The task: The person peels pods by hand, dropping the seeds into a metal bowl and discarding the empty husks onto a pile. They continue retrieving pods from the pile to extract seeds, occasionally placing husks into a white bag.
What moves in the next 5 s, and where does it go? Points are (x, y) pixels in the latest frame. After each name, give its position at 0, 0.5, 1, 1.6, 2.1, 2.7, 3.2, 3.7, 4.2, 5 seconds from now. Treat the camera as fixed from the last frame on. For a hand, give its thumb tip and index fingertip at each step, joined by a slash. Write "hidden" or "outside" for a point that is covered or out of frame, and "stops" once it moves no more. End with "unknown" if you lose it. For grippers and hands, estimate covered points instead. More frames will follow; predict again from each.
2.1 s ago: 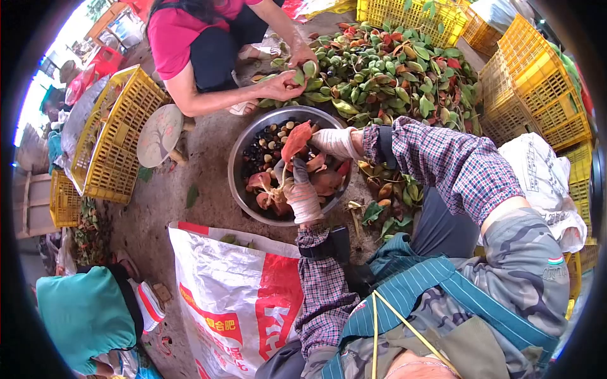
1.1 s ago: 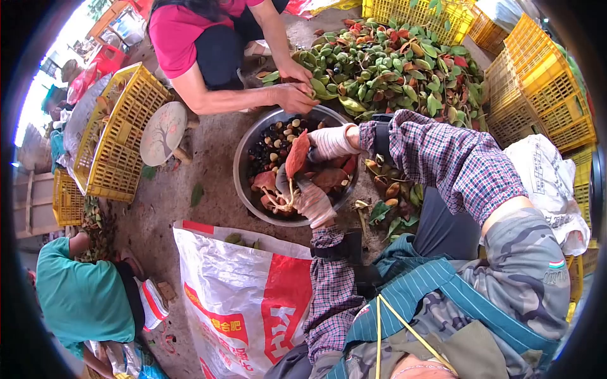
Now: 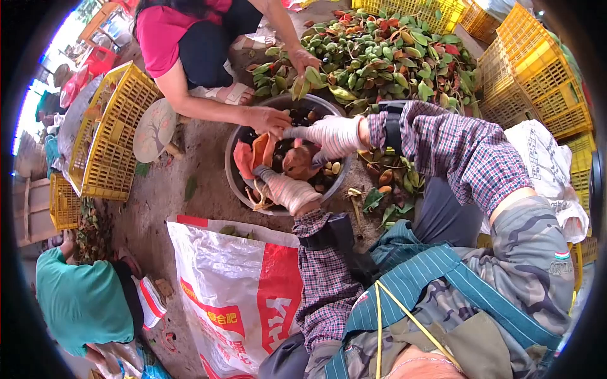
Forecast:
cluster of red pods: (275, 161) (291, 148) (285, 152) (277, 158) (279, 160) (285, 157) (279, 154) (265, 162) (266, 167) (274, 162)
left hand: (256, 165)/(259, 161) (307, 159)/(295, 140) (307, 158)/(296, 137) (307, 161)/(303, 162) (303, 164)/(299, 167) (292, 154)/(281, 146) (308, 147)/(303, 137) (282, 149)/(292, 144) (281, 154)/(285, 148) (293, 156)/(284, 151)
right hand: (317, 162)/(293, 138) (307, 121)/(298, 117) (299, 126)/(301, 126) (296, 134)/(293, 134) (290, 132)/(284, 137) (323, 161)/(307, 146) (296, 127)/(297, 120) (301, 162)/(291, 132) (304, 170)/(289, 154) (296, 145)/(291, 143)

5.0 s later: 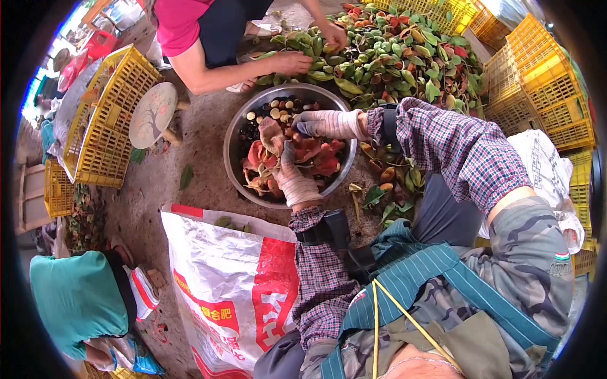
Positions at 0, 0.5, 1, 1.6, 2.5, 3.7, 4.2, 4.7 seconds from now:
cluster of red pods: (277, 153) (282, 149) (276, 151) (288, 145) (291, 143) (288, 151) (274, 153) (269, 152)
left hand: (298, 148)/(288, 142) (294, 146)/(298, 137) (249, 156)/(260, 134) (267, 145)/(276, 118) (325, 157)/(323, 137) (295, 148)/(298, 139) (270, 149)/(281, 131) (256, 154)/(269, 131)
right hand: (300, 137)/(295, 134) (310, 148)/(297, 130) (304, 125)/(302, 117) (312, 152)/(305, 153) (311, 130)/(300, 123) (295, 130)/(292, 138) (298, 156)/(291, 148) (306, 125)/(296, 138)

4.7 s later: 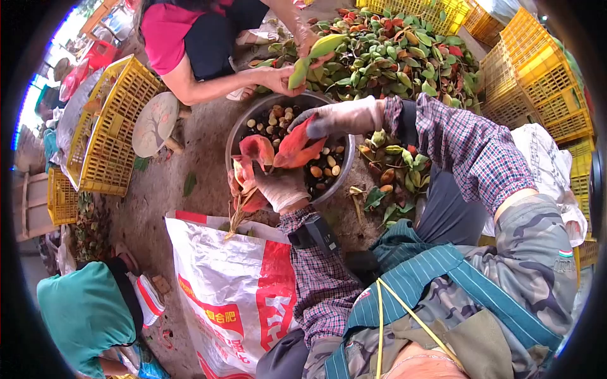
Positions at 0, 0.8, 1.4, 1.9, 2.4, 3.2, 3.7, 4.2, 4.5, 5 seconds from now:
cluster of red pods: (270, 156) (273, 153) (267, 165) (268, 163) (267, 162) (265, 168) (273, 161) (263, 161) (272, 157) (274, 153)
left hand: (257, 160)/(269, 137) (295, 147)/(304, 139) (301, 158)/(296, 150) (302, 153)/(296, 146) (263, 156)/(278, 145) (257, 169)/(271, 151) (264, 162)/(281, 145) (253, 159)/(272, 142) (286, 147)/(298, 150) (295, 142)/(293, 144)
right hand: (305, 129)/(296, 142) (293, 136)/(290, 129) (294, 160)/(291, 157) (297, 158)/(299, 150) (304, 145)/(306, 147) (308, 156)/(289, 149) (289, 152)/(283, 139) (303, 149)/(292, 145) (302, 156)/(291, 147) (300, 141)/(292, 138)

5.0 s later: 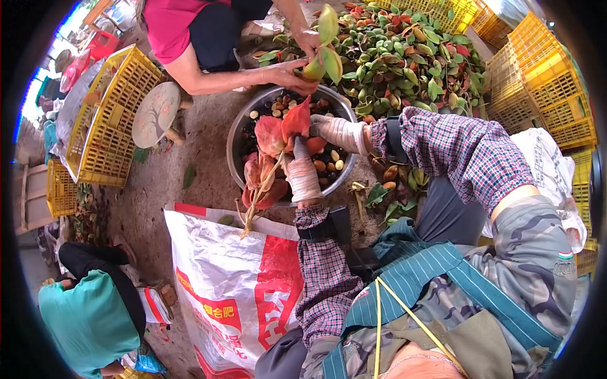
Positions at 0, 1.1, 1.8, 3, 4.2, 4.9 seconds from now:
cluster of red pods: (277, 147) (291, 136) (391, 158) (349, 100) (337, 123) (267, 139)
left hand: (299, 136)/(296, 137) (321, 142)/(311, 132) (405, 169)/(401, 151) (360, 117)/(333, 88) (322, 110)/(310, 95) (215, 218)/(219, 197)
right hand: (303, 135)/(296, 131) (317, 163)/(309, 162) (328, 148)/(307, 151) (372, 30)/(362, 42) (342, 92)/(319, 30) (272, 167)/(253, 165)

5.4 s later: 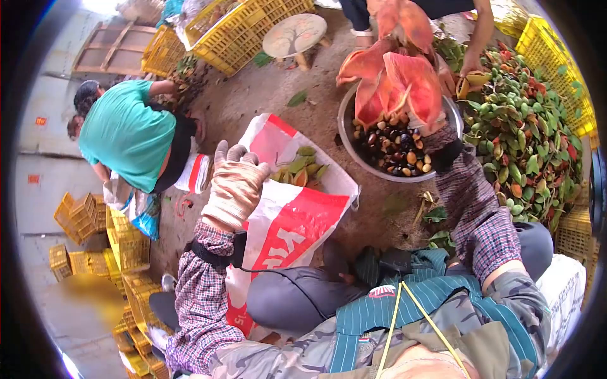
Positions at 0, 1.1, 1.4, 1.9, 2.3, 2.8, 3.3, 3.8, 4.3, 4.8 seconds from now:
cluster of green pods: hidden hidden (561, 192) (561, 192) (561, 192) (561, 192) (564, 189) (569, 168) (487, 110) (425, 172)
white and red woven bag: (283, 210) (269, 210) stops
left hand: (257, 175)/(263, 171) (460, 174)/(460, 168) (451, 165)/(451, 153) (452, 164)/(448, 157) (452, 164)/(449, 159) (451, 163)/(448, 161) (449, 164)/(446, 160) (451, 161)/(448, 155) (462, 122)/(462, 107) (414, 145)/(410, 129)
right hand: (416, 102)/(392, 93) (514, 158)/(514, 139) (497, 179)/(509, 161) (553, 160)/(562, 153) (554, 155)/(558, 143) (549, 169)/(555, 149) (560, 200)/(575, 198) (571, 183)/(574, 178) (516, 116)/(512, 104) (404, 122)/(406, 112)

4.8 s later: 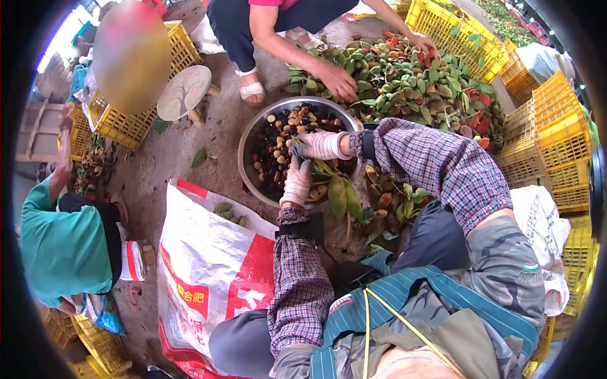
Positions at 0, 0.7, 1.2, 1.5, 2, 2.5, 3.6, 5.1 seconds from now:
cluster of green pods: (334, 185) (327, 183) (326, 183) (332, 187) (330, 184) (329, 185) (305, 154) (310, 184)
left hand: (312, 166)/(305, 152) (305, 154)/(301, 146) (314, 165)/(306, 149) (306, 167)/(307, 153) (306, 155)/(302, 150) (302, 148)/(296, 139) (292, 143)/(283, 136) (311, 167)/(304, 151)
right hand: (291, 151)/(293, 139) (310, 150)/(299, 135) (320, 164)/(296, 146) (310, 154)/(295, 149) (323, 158)/(324, 149) (332, 175)/(322, 168) (292, 134)/(284, 128) (335, 160)/(319, 152)

